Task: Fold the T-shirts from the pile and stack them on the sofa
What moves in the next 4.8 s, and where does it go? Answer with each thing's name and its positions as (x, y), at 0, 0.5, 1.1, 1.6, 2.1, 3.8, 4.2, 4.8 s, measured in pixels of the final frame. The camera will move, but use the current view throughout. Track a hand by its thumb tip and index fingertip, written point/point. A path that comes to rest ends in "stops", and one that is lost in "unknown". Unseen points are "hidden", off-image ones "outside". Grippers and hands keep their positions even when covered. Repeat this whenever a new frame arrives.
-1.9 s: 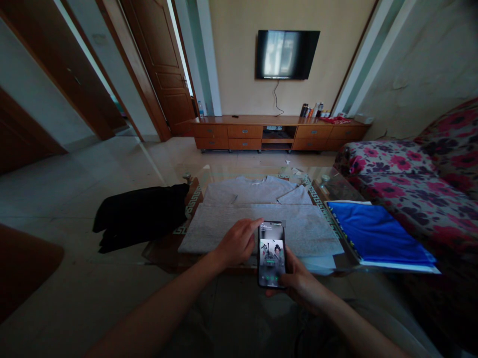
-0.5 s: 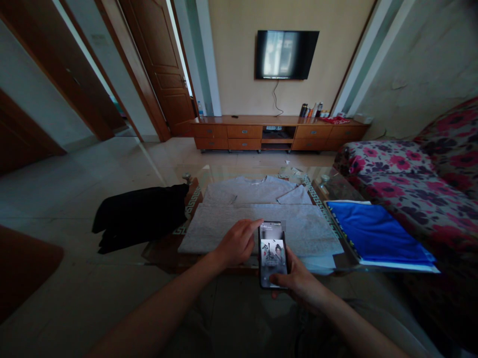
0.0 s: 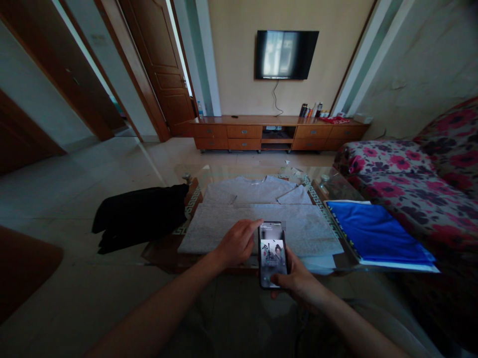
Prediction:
left hand: (252, 238)/(264, 222) (251, 238)/(263, 223) (252, 238)/(264, 223) (252, 238)/(264, 223) (258, 243)/(264, 221) (214, 221)/(214, 215) (224, 220)/(224, 212) (250, 216)/(246, 204)
right hand: (271, 281)/(269, 246) (278, 283)/(271, 244) (281, 285)/(271, 244) (282, 285)/(271, 243) (282, 275)/(271, 245) unknown

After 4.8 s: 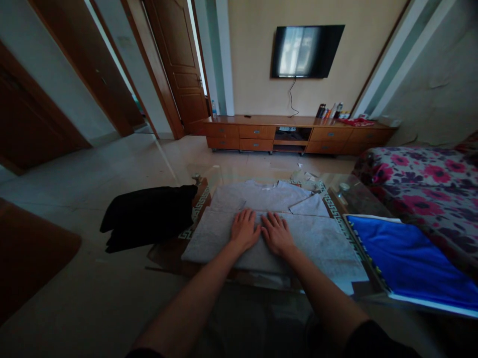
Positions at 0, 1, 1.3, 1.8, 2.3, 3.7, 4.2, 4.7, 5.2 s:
grey T-shirt: (267, 225) (267, 225) (267, 225) (267, 225) (267, 225) (267, 225) (265, 227) (269, 232) (274, 257)
left hand: (259, 226)/(256, 213) (221, 220)/(219, 209) (242, 240)/(245, 225) (267, 265)/(269, 242) (248, 239)/(247, 221) (221, 195)/(218, 187) (226, 190)/(226, 184) (221, 192)/(221, 191) (217, 249)/(226, 241)
right hand: (264, 228)/(264, 217) (317, 231)/(320, 218) (301, 249)/(301, 230) (276, 264)/(276, 241) (297, 248)/(296, 231) (318, 202)/(324, 197) (309, 197)/(312, 192) (324, 205)/(323, 202) (332, 262)/(323, 247)

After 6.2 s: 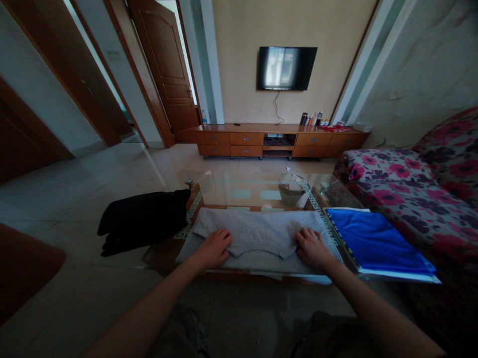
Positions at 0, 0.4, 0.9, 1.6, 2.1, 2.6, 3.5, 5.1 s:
left hand: (225, 251)/(231, 246) (227, 252)/(228, 252) (239, 226)/(238, 213) (255, 223)/(256, 211) (245, 222)/(241, 210) (228, 219)/(221, 208) (245, 236)/(248, 223) (213, 220)/(203, 212)
right hand: (302, 247)/(298, 242) (313, 241)/(310, 241) (289, 223)/(290, 212) (253, 219)/(254, 209) (266, 224)/(269, 213) (296, 221)/(301, 211) (278, 238)/(279, 221) (303, 225)/(310, 216)

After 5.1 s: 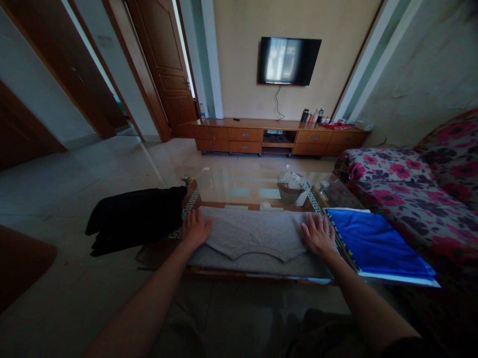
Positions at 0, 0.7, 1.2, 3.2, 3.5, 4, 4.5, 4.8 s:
grey T-shirt: (258, 241) (258, 241) hidden (271, 239) (273, 241) (276, 243) stops
left hand: (210, 220)/(200, 211) (203, 227)/(190, 223) unknown
right hand: (303, 227)/(311, 217) (304, 227)/(314, 219) (295, 219)/(293, 216) (296, 226)/(299, 231) (305, 223)/(306, 226) (304, 229)/(311, 229) (301, 229)/(307, 228) (301, 228)/(307, 223)

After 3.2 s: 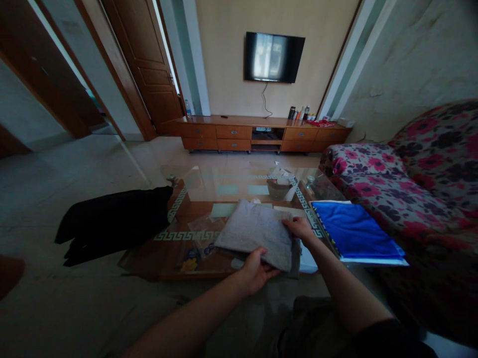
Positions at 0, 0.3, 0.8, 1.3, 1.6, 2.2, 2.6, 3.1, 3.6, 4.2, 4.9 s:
grey T-shirt: (259, 234) (262, 235) (264, 237) (269, 237) (266, 237) (263, 237) (261, 235) (257, 196) (254, 226) (256, 233) (255, 233)
left hand: (267, 250)/(271, 248) (275, 258)/(277, 256) (282, 268)/(289, 278) (251, 231)/(251, 231) (239, 225)/(238, 224) (235, 220)/(234, 218) (230, 216)/(232, 208) (223, 191)/(224, 184) (218, 255)/(227, 252) (248, 243)/(252, 226) (269, 268)/(278, 249)
right hand: (283, 220)/(286, 224) (291, 216)/(292, 219) (291, 222)/(297, 222) (288, 223)/(294, 221) (287, 221)/(293, 216) (280, 216)/(282, 209) (292, 215)/(287, 207) (288, 195)/(293, 187) (296, 251)/(285, 243) (280, 222)/(285, 227) (279, 211)/(280, 216)

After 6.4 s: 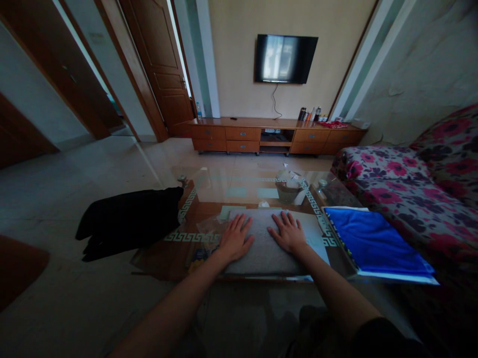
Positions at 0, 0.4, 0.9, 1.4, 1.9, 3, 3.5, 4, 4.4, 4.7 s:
grey T-shirt: (261, 241) (261, 241) (261, 241) (261, 241) (261, 241) (261, 241) (261, 241) (261, 241) (272, 255) (283, 260)
left hand: (253, 237)/(252, 220) (251, 230)/(249, 214) (254, 233)/(257, 217) (258, 249)/(259, 231) (268, 270)/(272, 248) (284, 343)/(288, 309) (270, 357)/(264, 341) (271, 346)/(268, 335) stops
right hand: (269, 229)/(273, 216) (265, 230)/(268, 218) (256, 234)/(257, 220) (264, 245)/(266, 227) (280, 239)/(283, 224) (289, 234)/(291, 240) (291, 233)/(291, 237) unknown

